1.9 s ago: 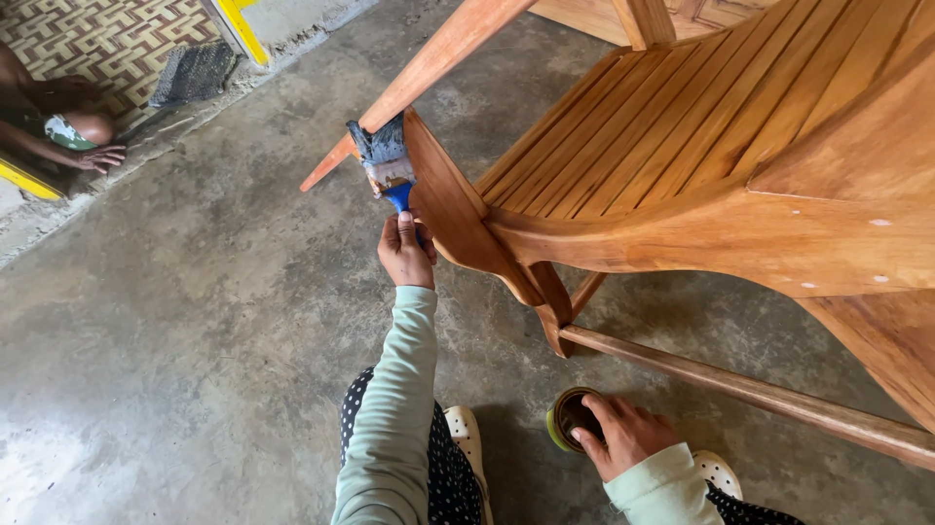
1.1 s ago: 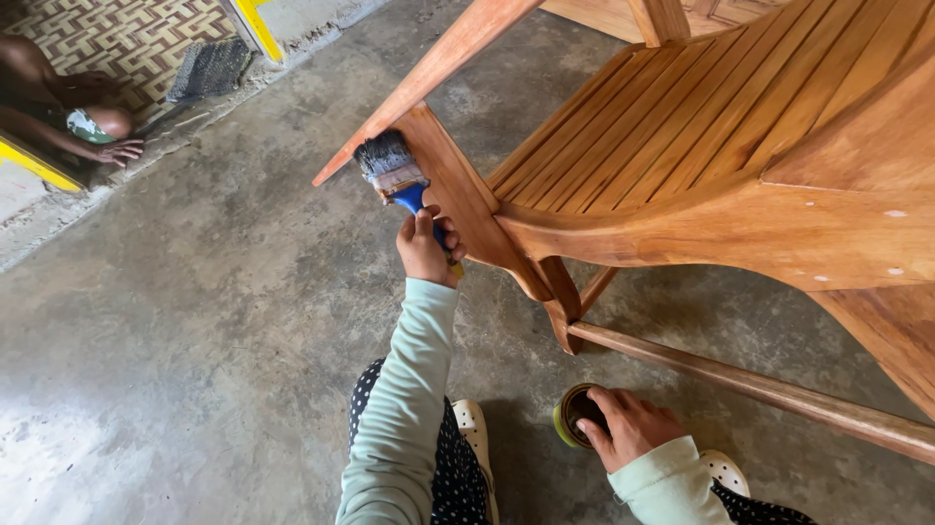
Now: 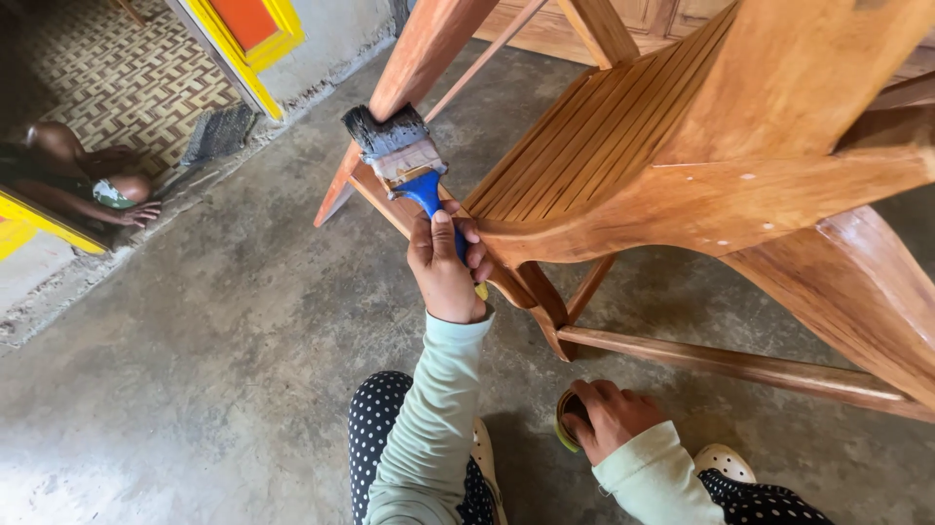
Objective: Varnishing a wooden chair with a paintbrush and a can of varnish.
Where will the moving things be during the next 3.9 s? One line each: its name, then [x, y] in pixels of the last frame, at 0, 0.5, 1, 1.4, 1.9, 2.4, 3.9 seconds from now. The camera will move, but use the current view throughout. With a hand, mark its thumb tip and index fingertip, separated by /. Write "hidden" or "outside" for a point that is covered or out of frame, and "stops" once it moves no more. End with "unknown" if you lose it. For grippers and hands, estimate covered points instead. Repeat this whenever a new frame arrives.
blue-handled paintbrush: [408, 165] [434, 130] [505, 64] [492, 39] [467, 259] [443, 165] [427, 162]
left hand: [437, 213]/[454, 207] [469, 199]/[488, 189] [527, 171]/[554, 154] [538, 176]/[568, 148] [469, 312]/[484, 307] [450, 191]/[463, 194] [441, 184]/[451, 186]
right hand: [570, 416]/[575, 384] [583, 423]/[590, 387] [591, 423]/[599, 383] [594, 422]/[603, 381] [585, 424]/[592, 391] [581, 420]/[588, 385] [568, 412]/[574, 378]

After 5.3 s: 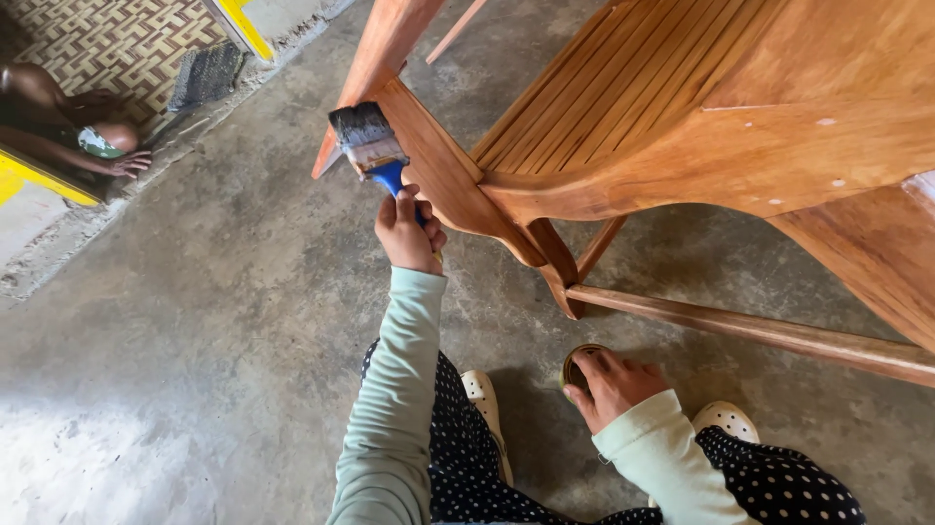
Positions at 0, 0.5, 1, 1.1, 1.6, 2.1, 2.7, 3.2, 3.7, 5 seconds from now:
blue-handled paintbrush: [377, 155] [377, 143] [375, 135] [377, 133] [388, 107] [404, 85] [516, 103] [575, 24] [509, 38] [379, 154]
left hand: [403, 192]/[414, 189] [402, 188]/[418, 183] [401, 194]/[418, 186] [402, 193]/[420, 186] [416, 179]/[435, 170] [433, 172]/[451, 162] [513, 195]/[526, 180] [551, 137]/[567, 124] [500, 138]/[516, 125] [382, 196]/[397, 195]

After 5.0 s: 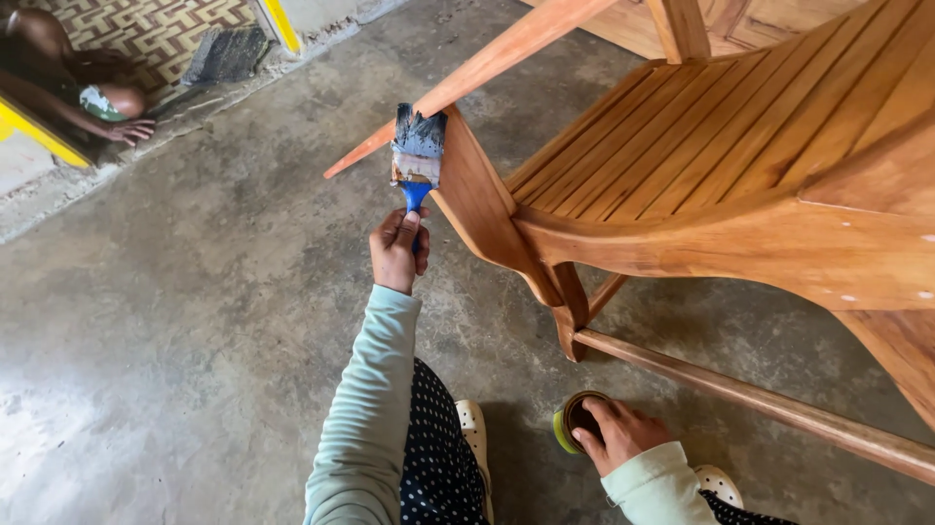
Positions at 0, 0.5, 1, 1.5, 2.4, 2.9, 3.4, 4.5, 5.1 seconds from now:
blue-handled paintbrush: [416, 169] [379, 188] [396, 190] [403, 183] [409, 177] [426, 174] [439, 175] [443, 166] [437, 165]
left hand: [412, 213]/[427, 214] [387, 228]/[394, 230] [403, 230]/[390, 214] [408, 224]/[395, 207] [414, 221]/[400, 201] [427, 224]/[410, 197] [439, 224]/[420, 195] stops
right hand: [577, 431]/[587, 402] [596, 421]/[603, 391] [600, 421]/[607, 394] [599, 424]/[606, 395] [594, 422]/[603, 394] [594, 423]/[602, 394] [595, 421]/[605, 395] stops

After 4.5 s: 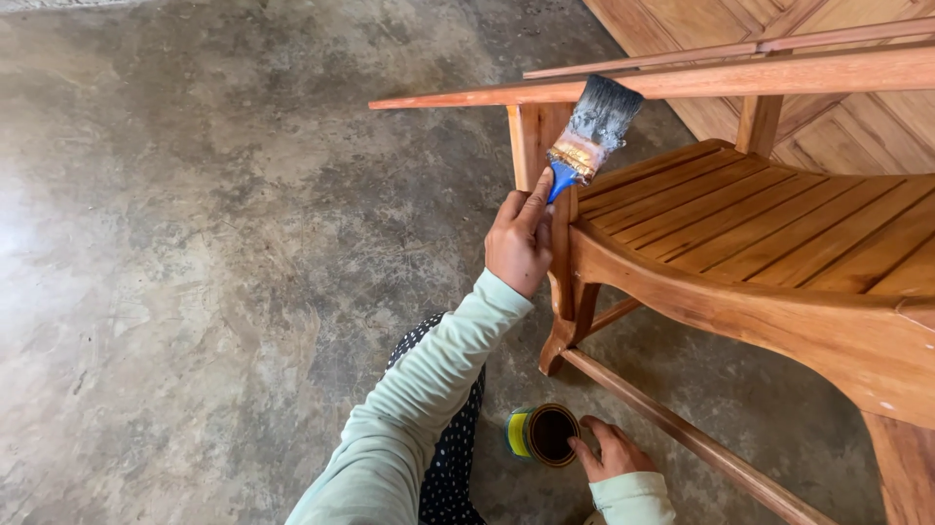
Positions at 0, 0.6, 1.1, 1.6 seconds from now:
blue-handled paintbrush: [576, 156] [564, 152] [646, 159] [661, 165]
left hand: [544, 215]/[547, 172] [537, 207]/[535, 168] [603, 229]/[613, 177] [620, 237]/[628, 183]

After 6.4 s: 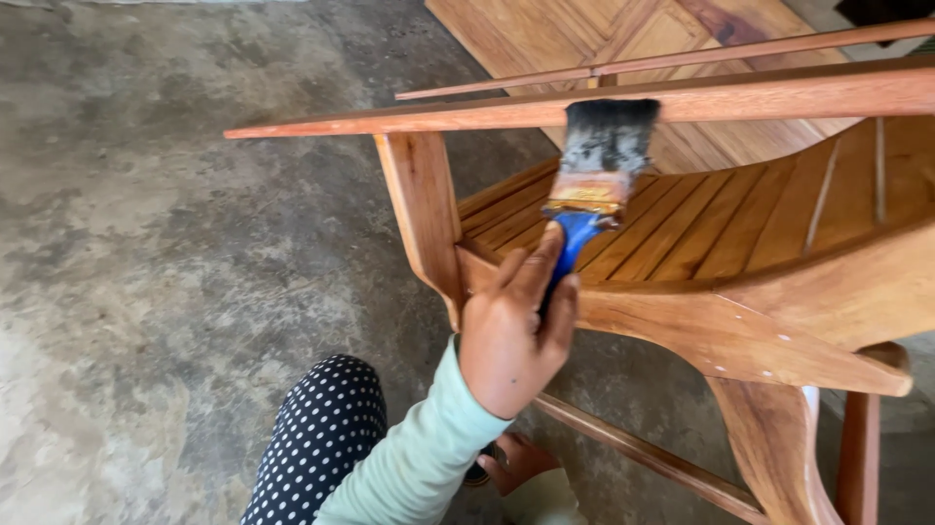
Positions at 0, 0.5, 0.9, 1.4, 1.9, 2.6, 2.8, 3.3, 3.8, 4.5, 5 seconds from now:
blue-handled paintbrush: [589, 197] [706, 192] [818, 263] [919, 179] [903, 183] [698, 211] [733, 232] [756, 196] [598, 188] [421, 172] [387, 167]
left hand: [566, 280]/[552, 224] [672, 287]/[661, 222] [740, 335]/[751, 271] [815, 255]/[846, 199] [806, 251]/[831, 202] [641, 294]/[649, 235] [656, 310]/[683, 245] [676, 285]/[711, 217] [559, 265]/[562, 208] [412, 233]/[405, 192] [383, 216]/[373, 188]

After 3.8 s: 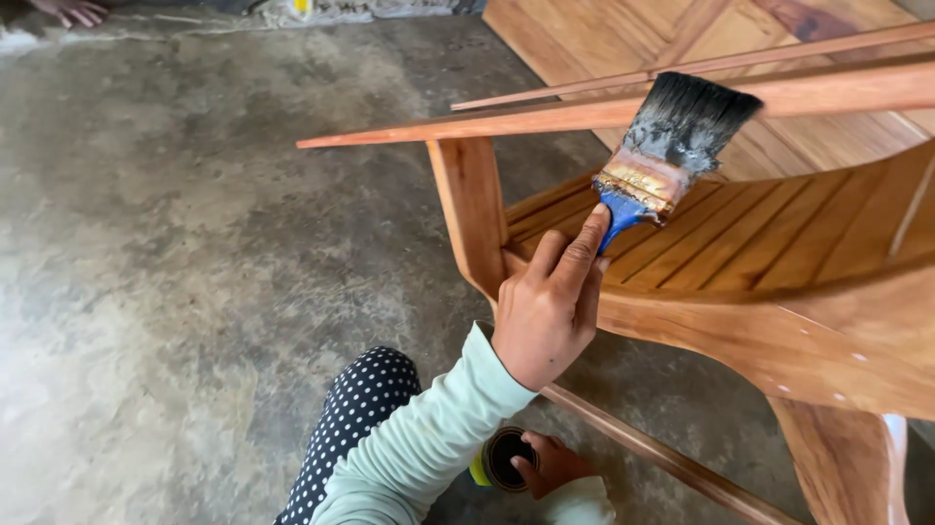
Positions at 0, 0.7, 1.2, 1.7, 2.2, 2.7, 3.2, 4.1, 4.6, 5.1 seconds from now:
blue-handled paintbrush: [638, 185] [462, 173] [430, 169] [422, 174] [461, 179] [490, 179] [525, 188] [754, 215] [873, 292] [857, 208]
left hand: [596, 265]/[600, 206] [451, 233]/[445, 193] [425, 217]/[417, 189] [421, 218]/[413, 195] [456, 235]/[447, 199] [478, 242]/[474, 201] [504, 254]/[508, 211] [687, 296]/[721, 245] [773, 346]/[824, 298] [774, 306]/[787, 252]
right hand: [517, 459]/[528, 433] [517, 457]/[528, 438] [518, 455]/[528, 434] [518, 456]/[529, 434] [519, 456]/[530, 433] [513, 452]/[525, 428] [503, 456]/[518, 434] [470, 456]/[484, 424] [478, 457]/[492, 424] [481, 456]/[495, 425]

